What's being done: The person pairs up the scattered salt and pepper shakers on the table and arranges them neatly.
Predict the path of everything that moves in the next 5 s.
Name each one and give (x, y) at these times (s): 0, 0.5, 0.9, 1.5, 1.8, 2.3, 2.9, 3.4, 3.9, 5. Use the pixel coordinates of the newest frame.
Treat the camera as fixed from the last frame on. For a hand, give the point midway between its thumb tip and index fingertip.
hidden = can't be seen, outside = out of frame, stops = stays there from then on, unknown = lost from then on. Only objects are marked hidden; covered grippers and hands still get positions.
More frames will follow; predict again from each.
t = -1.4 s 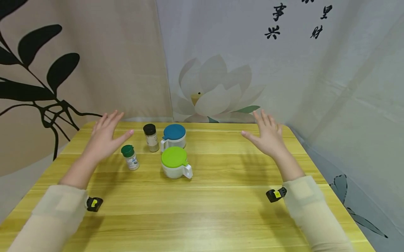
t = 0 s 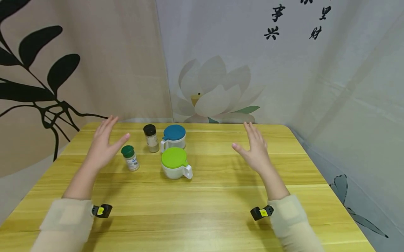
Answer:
right hand: (234, 132) (229, 136) (223, 140) (215, 144) (212, 145) (204, 146) unknown

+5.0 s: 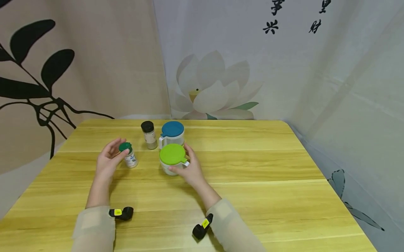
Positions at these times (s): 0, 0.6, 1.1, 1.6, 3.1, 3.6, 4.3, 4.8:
white seasoning jar with lime green lid: (173, 160) (173, 159) (173, 159) (173, 159) (176, 158) (178, 157) (181, 155) (185, 153)
left hand: (122, 144) (125, 145) (125, 145) (124, 145) (125, 144) (124, 144) (125, 142) (130, 140)
right hand: (173, 155) (173, 155) (172, 155) (172, 155) (175, 154) (176, 153) (180, 151) (183, 149)

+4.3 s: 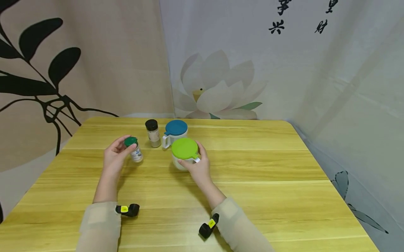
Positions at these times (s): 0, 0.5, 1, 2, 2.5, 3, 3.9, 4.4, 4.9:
small shaker with dark green cap: (134, 150) (138, 148) (144, 148) (158, 149) (163, 150) (169, 151) (179, 156) (186, 158) (193, 159)
white seasoning jar with lime green lid: (185, 154) (189, 152) (194, 152) (203, 152) (208, 151) (213, 152) (223, 152) (229, 154) (235, 154)
left hand: (130, 140) (135, 138) (141, 138) (156, 140) (161, 141) (167, 143) (178, 147) (185, 148) (192, 150)
right hand: (184, 150) (187, 148) (192, 149) (201, 149) (206, 148) (212, 148) (221, 149) (227, 150) (233, 151)

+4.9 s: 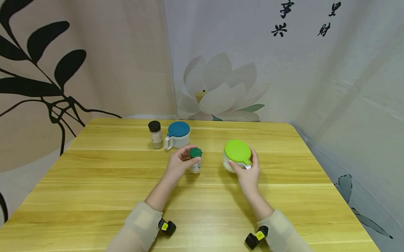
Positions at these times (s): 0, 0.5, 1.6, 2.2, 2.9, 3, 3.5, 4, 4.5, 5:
small shaker with dark green cap: (196, 160) (204, 160) (221, 159) (228, 160) (233, 161) (234, 161) (235, 160) (238, 160) stops
white seasoning jar with lime green lid: (237, 156) (244, 157) (258, 159) (264, 160) (267, 163) (267, 163) (266, 166) stops
left hand: (195, 152) (203, 151) (221, 151) (228, 152) (234, 152) (235, 152) (236, 152) (238, 151) stops
right hand: (235, 153) (242, 154) (257, 155) (263, 157) (267, 159) (266, 160) (266, 162) stops

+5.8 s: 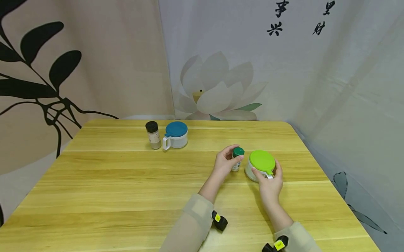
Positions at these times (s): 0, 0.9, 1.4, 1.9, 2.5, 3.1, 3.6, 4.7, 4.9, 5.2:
left hand: (238, 150) (237, 150) (237, 150) (232, 150) (229, 149) (226, 148) (224, 147) (212, 143) (209, 142) (204, 142)
right hand: (260, 162) (261, 162) (260, 163) (261, 162) (265, 160) (274, 157) (273, 155) (262, 149) (258, 149) (254, 147)

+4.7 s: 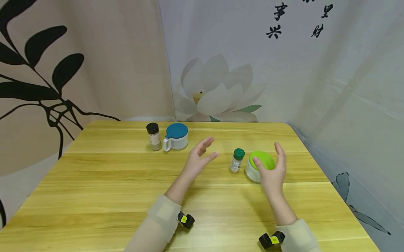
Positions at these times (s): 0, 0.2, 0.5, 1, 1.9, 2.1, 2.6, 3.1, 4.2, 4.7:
left hand: (212, 144) (209, 143) (204, 143) (197, 137) (184, 131) (181, 129) (169, 126) (159, 123) (140, 122) (141, 124)
right hand: (261, 150) (258, 150) (254, 148) (246, 145) (235, 142) (232, 141) (222, 138) (216, 139) (205, 135) (198, 134)

